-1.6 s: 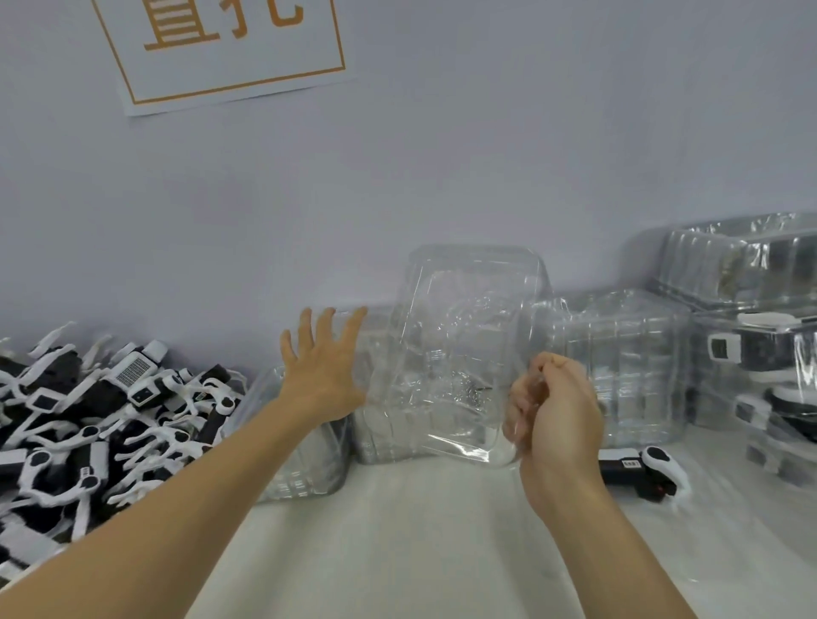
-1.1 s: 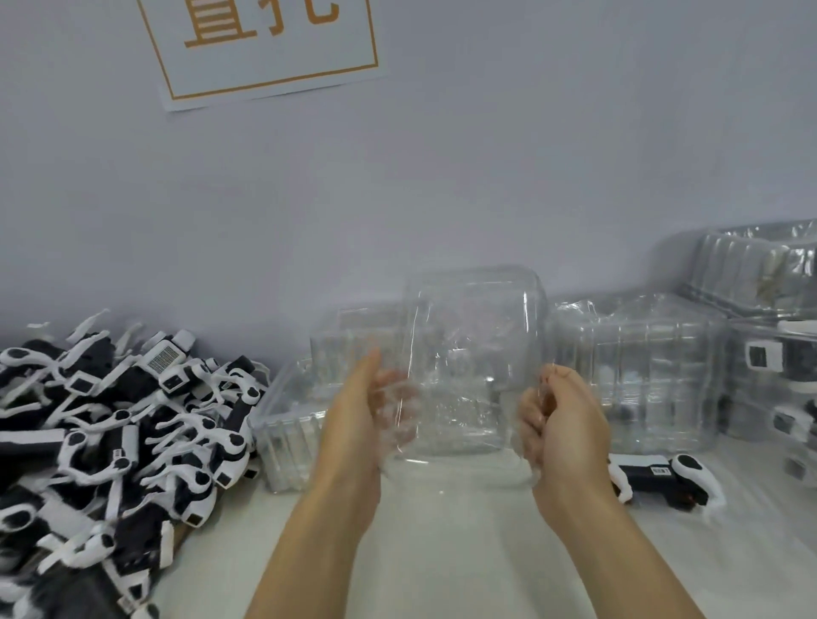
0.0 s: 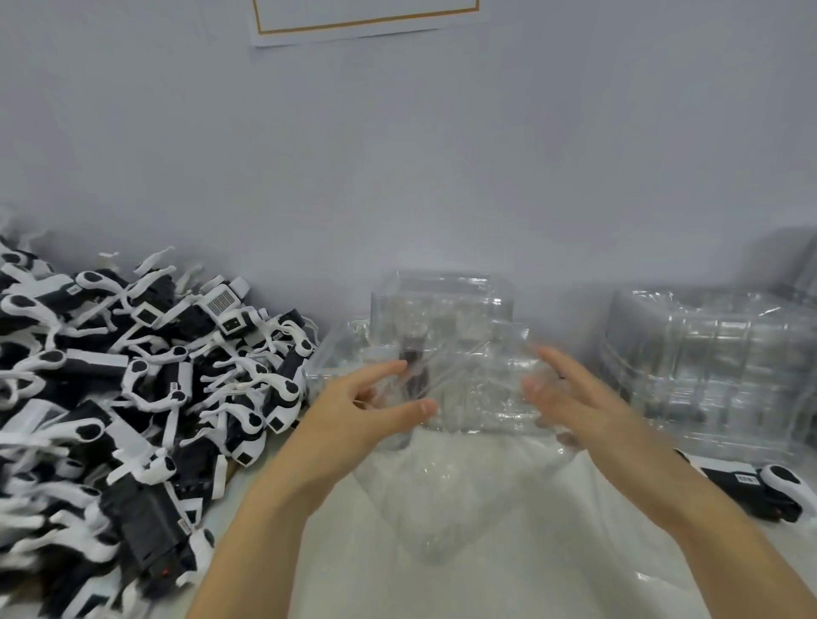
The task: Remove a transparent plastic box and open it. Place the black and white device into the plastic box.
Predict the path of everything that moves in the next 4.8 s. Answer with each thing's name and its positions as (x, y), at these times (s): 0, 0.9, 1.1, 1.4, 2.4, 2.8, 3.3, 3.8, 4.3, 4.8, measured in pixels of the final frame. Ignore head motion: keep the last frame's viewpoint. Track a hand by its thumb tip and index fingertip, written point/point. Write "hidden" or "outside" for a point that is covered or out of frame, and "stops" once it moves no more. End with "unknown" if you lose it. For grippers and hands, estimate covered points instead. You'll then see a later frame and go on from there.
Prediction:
clear plastic tray: (460, 440) (453, 514) stops
black and white robot dog toy: (285, 387) (285, 388) (277, 384) (242, 341) (472, 377) (495, 373) (468, 413) (458, 461) stops
left hand: (445, 409)/(420, 356) (305, 418)/(270, 388) (294, 391)/(274, 385) (213, 347)/(241, 365) (418, 344)/(467, 394) (386, 413)/(404, 411) (390, 459)/(390, 423) (403, 445)/(408, 430) (405, 418)/(415, 426) (402, 419)/(409, 428)
right hand: (524, 366)/(515, 338) (485, 471)/(490, 404) (481, 476)/(480, 416) (480, 471)/(480, 416) (470, 407)/(468, 350) (494, 388)/(488, 347) (479, 420)/(464, 411) (453, 457)/(437, 440) (459, 459)/(441, 446) (459, 459)/(449, 450)

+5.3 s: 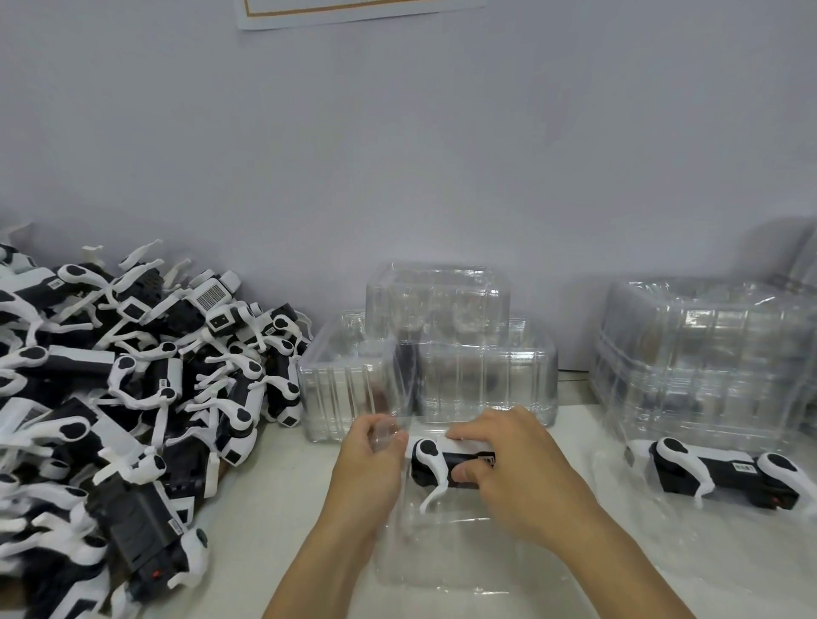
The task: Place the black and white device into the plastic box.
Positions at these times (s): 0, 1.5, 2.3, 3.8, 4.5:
clear plastic tray: (457, 513) (462, 505) (467, 503) stops
left hand: (398, 427)/(401, 417) (417, 433)/(405, 417) (420, 428)/(400, 413) (397, 421)/(403, 423) (400, 428)/(406, 430)
right hand: (458, 459)/(459, 443) (477, 432)/(467, 412) (522, 439)/(533, 454) (500, 431)/(489, 424) (522, 447)/(477, 443)

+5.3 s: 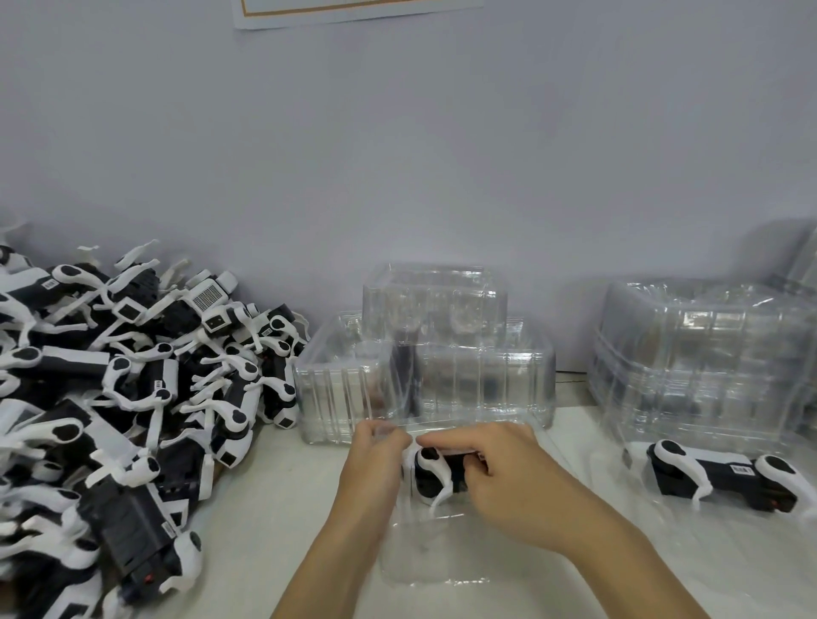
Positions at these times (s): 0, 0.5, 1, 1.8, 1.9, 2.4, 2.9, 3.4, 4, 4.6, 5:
clear plastic tray: (460, 504) (463, 503) (465, 504) (464, 503) (465, 503) (465, 503) (463, 502) (465, 503) (465, 485) (409, 353) (384, 333)
black and white robot dog toy: (460, 470) (463, 468) (466, 468) (465, 465) (466, 464) (464, 465) (465, 465) (466, 465) (469, 454) (412, 347) (401, 327)
left hand: (405, 433)/(403, 428) (416, 428)/(403, 419) (415, 431)/(403, 420) (417, 431)/(403, 421) (417, 431)/(403, 421) (417, 432)/(404, 421) (392, 423)/(387, 404) (492, 546)/(468, 428) (491, 515)/(470, 434) (380, 358)/(401, 351) (343, 348)/(398, 363)
right hand: (473, 458)/(400, 454) (494, 456)/(441, 482) (500, 456)/(452, 477) (525, 461)/(481, 484) (523, 458)/(474, 473) (502, 453)/(454, 424) (510, 450)/(460, 417) (506, 445)/(462, 400) (559, 396)/(529, 354) (567, 378)/(557, 343) (437, 392)/(429, 363)

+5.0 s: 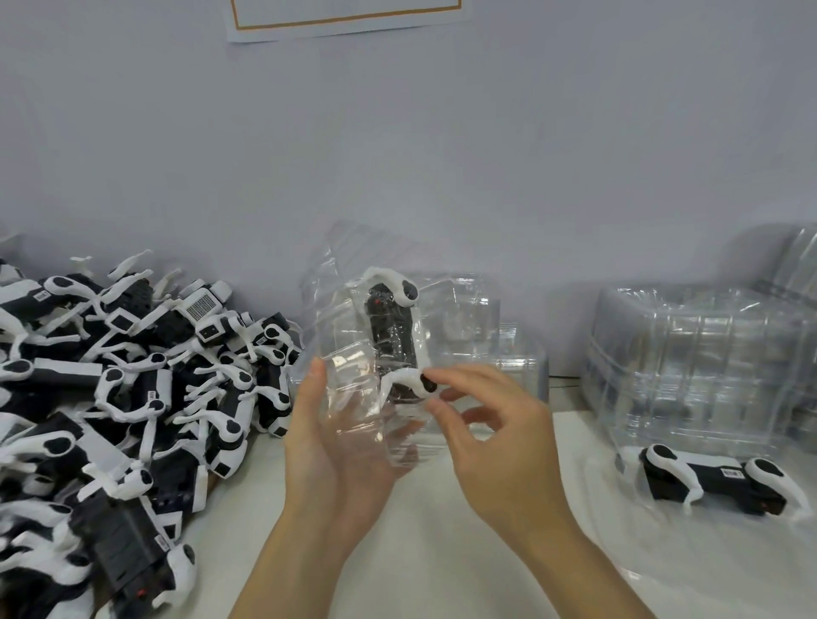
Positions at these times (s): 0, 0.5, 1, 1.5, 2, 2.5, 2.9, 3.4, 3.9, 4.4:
clear plastic tray: (377, 342) (387, 344) (389, 345) (401, 352) (431, 363) (433, 363) (439, 367) (414, 348) (408, 335) (484, 368)
black and white robot dog toy: (393, 336) (404, 338) (407, 340) (420, 347) (447, 359) (450, 358) (455, 358) (428, 344) (423, 329) (482, 353)
left hand: (335, 358)/(392, 371) (350, 358)/(407, 372) (353, 357)/(413, 376) (363, 356)/(416, 373) (389, 360)/(434, 377) (387, 363)/(438, 380) (392, 364)/(439, 382) (374, 357)/(416, 373) (362, 345)/(407, 355) (451, 371)/(470, 354)
right hand: (430, 400)/(421, 372) (436, 402)/(430, 374) (439, 400)/(434, 373) (458, 389)/(447, 365) (465, 377)/(473, 309) (469, 376)/(478, 309) (476, 371)/(484, 303) (461, 381)/(459, 325) (451, 378)/(443, 359) (615, 321)/(591, 318)

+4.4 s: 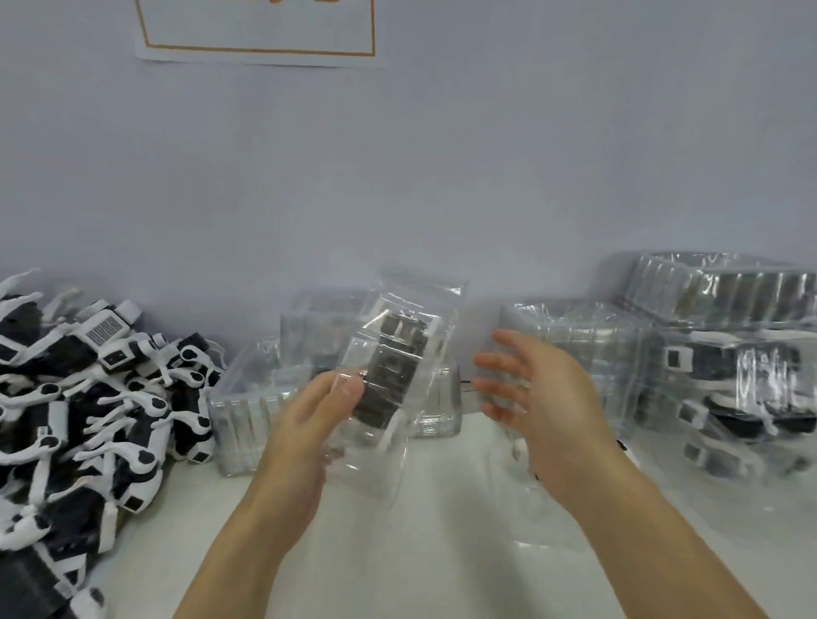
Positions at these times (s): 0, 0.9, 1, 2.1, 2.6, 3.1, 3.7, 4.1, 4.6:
clear plastic tray: (393, 383) (467, 427) (478, 424) (563, 414) (599, 412) (591, 436) (598, 435) stops
black and white robot dog toy: (392, 370) (476, 402) (486, 399) (562, 387) (598, 381) (590, 410) (595, 409) stops
left hand: (363, 388)/(383, 371) (474, 463)/(419, 362) (408, 385)/(392, 374) (507, 393)/(521, 410) (542, 379)/(560, 399) (527, 385)/(522, 400) (526, 384)/(521, 375) (508, 381)/(514, 382) (433, 344)/(426, 315)
right hand: (499, 337)/(482, 335) (538, 382)/(531, 395) (548, 384)/(538, 408) (630, 376)/(647, 329) (632, 387)/(650, 321) (610, 395)/(607, 339) (578, 403)/(567, 365) (557, 409)/(539, 368) (561, 415)/(531, 381)

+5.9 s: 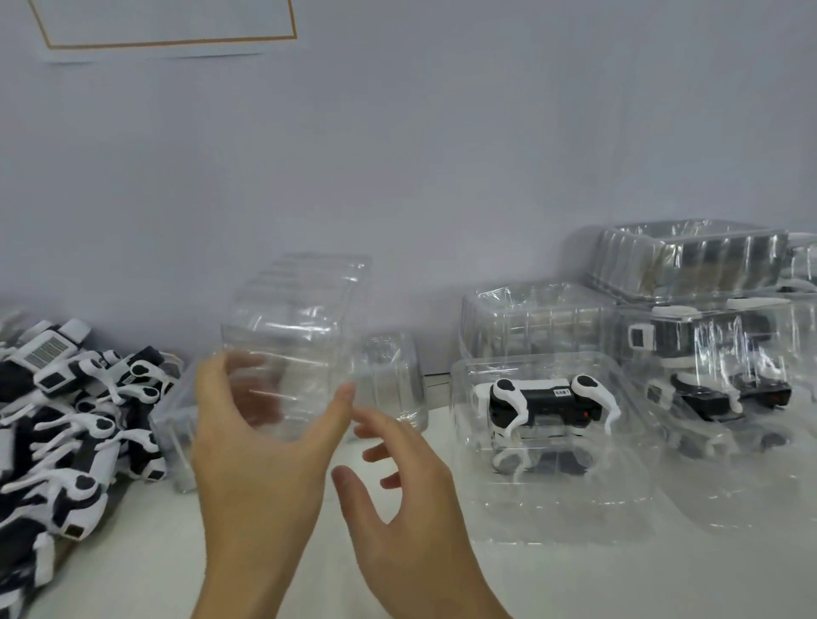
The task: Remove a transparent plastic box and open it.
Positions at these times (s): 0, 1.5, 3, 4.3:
clear plastic tray: (294, 338) (316, 372) (100, 358) (309, 422)
stack of clear plastic trays: (294, 351) (322, 390) (358, 335) (343, 332)
left hand: (358, 383)/(279, 363) (339, 422)/(290, 370) (144, 385)/(93, 357) (344, 483)/(352, 458)
right hand: (331, 474)/(339, 407) (349, 440)/(321, 452) (374, 376)/(360, 362) (375, 395)/(381, 397)

